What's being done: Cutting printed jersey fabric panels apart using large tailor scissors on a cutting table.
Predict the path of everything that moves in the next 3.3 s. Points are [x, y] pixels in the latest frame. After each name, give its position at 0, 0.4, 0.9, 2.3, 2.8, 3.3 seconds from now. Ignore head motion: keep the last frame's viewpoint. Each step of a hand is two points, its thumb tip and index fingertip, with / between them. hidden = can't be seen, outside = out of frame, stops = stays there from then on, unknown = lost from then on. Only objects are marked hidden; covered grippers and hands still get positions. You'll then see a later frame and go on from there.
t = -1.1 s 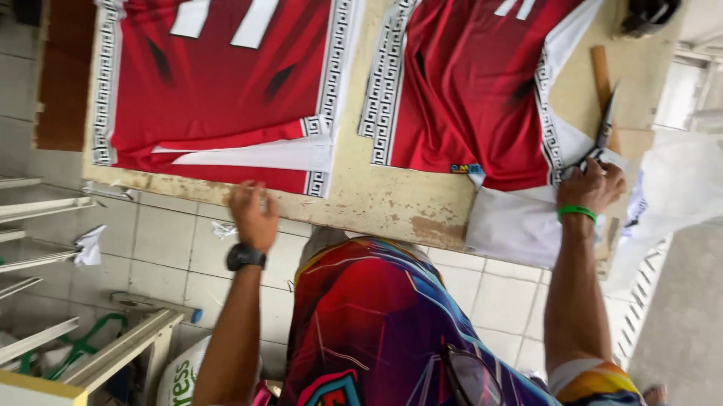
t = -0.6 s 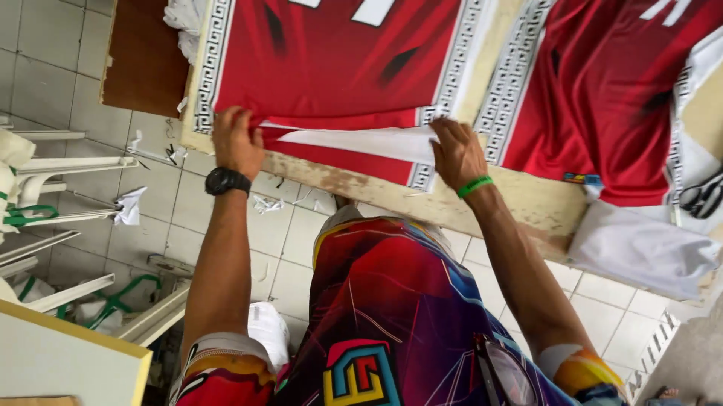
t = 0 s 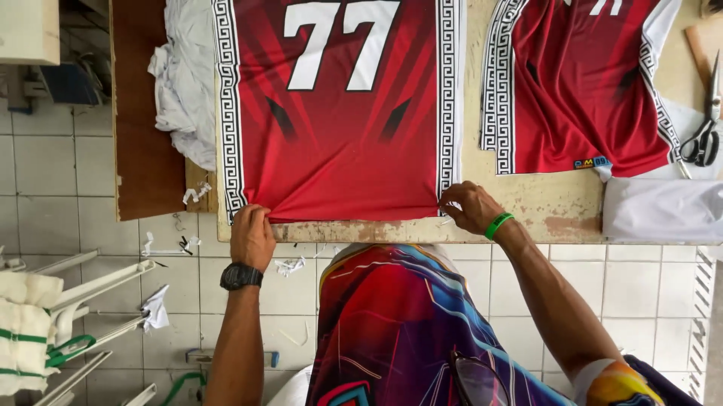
red jersey back panel number 77: [339, 101] [337, 78] outside hidden hidden hidden
red jersey back panel number 71: [363, 210] [363, 210] [363, 210] hidden hidden [587, 45]
left hand: [266, 218]/[268, 212] [248, 178]/[252, 175] unknown
right hand: [442, 206]/[440, 207] [447, 179]/[443, 180] [460, 34]/[453, 36] unknown

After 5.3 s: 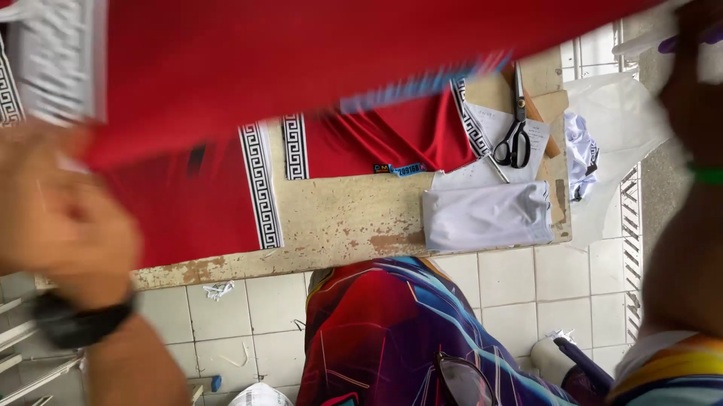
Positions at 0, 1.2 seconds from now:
red jersey front panel: [305, 56] [322, 58]
left hand: [54, 170]/[63, 167] [215, 68]/[214, 49]

